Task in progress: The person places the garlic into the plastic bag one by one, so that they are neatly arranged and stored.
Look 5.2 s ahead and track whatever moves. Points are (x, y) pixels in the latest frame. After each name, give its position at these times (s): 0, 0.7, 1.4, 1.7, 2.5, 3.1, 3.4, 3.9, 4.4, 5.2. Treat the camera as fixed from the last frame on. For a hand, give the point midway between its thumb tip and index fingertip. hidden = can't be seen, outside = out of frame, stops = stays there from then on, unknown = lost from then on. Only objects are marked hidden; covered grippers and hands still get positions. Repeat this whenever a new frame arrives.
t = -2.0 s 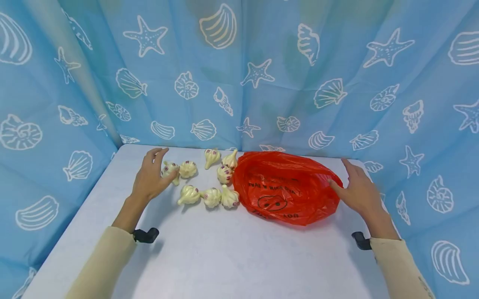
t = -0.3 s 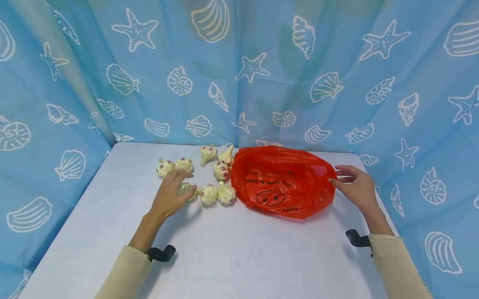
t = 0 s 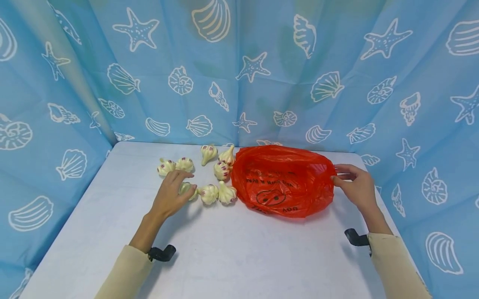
white garlic bulb: (228, 194) (228, 194) (228, 194) (228, 194) (228, 193) (228, 187) (226, 182) (227, 177) (231, 170) (264, 155)
left hand: (201, 181) (203, 183) (206, 186) (211, 187) (230, 189) (231, 187) (230, 183) (229, 179) (233, 171) (264, 157)

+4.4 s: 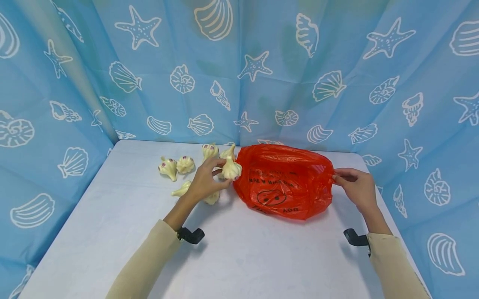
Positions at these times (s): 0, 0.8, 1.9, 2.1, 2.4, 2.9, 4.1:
white garlic bulb: (232, 169) (265, 154) (296, 171) (300, 172) (304, 172) (305, 173) (310, 174)
left hand: (234, 171) (265, 157) (297, 170) (301, 171) (305, 173) (306, 173) (311, 172)

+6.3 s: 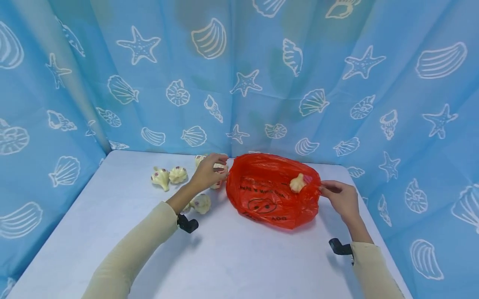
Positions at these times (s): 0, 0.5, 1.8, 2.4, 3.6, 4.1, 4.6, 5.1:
white garlic bulb: (160, 177) hidden (162, 179) (159, 174) (159, 174) (156, 172) (163, 161) (181, 156)
left hand: (233, 165) (196, 162) (170, 178) (167, 174) (166, 174) (164, 171) (170, 161) (187, 157)

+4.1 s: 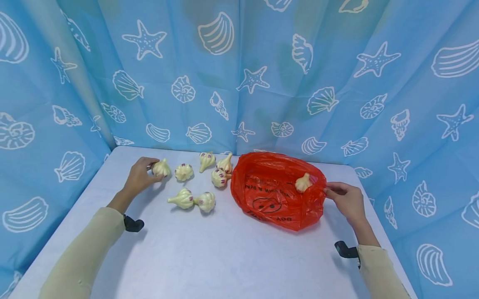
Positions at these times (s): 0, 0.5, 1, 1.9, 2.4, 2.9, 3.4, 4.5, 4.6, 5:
white garlic bulb: (161, 169) (168, 158) (186, 154) (225, 151) (248, 155) (267, 162) (276, 170) (288, 176) stops
left hand: (168, 168) (175, 159) (192, 155) (230, 152) (252, 155) (270, 162) (278, 170) (290, 175) stops

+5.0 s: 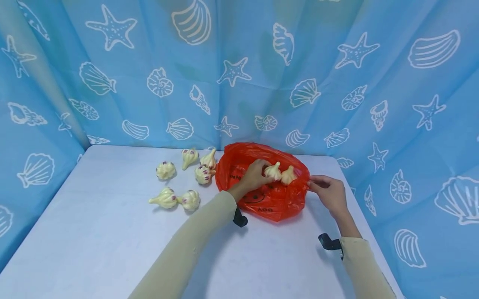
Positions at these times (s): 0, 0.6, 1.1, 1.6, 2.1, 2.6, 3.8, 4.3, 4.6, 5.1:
left hand: (276, 171) (276, 171) (276, 171) (275, 170) (265, 164) (245, 157) (196, 167) (167, 177) (162, 187) (171, 198)

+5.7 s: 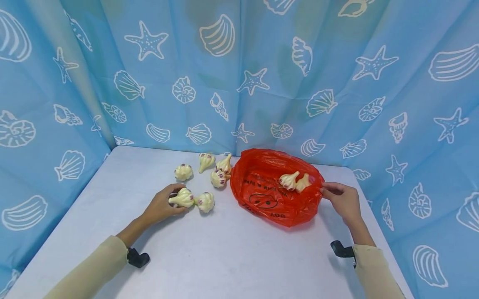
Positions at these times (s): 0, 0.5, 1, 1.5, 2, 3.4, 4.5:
white garlic bulb: (183, 198) (181, 195) (186, 187) (185, 189) (186, 190) (215, 166) (249, 160)
left hand: (192, 196) (187, 193) (188, 189) (194, 186) (194, 189) (221, 167) (256, 161)

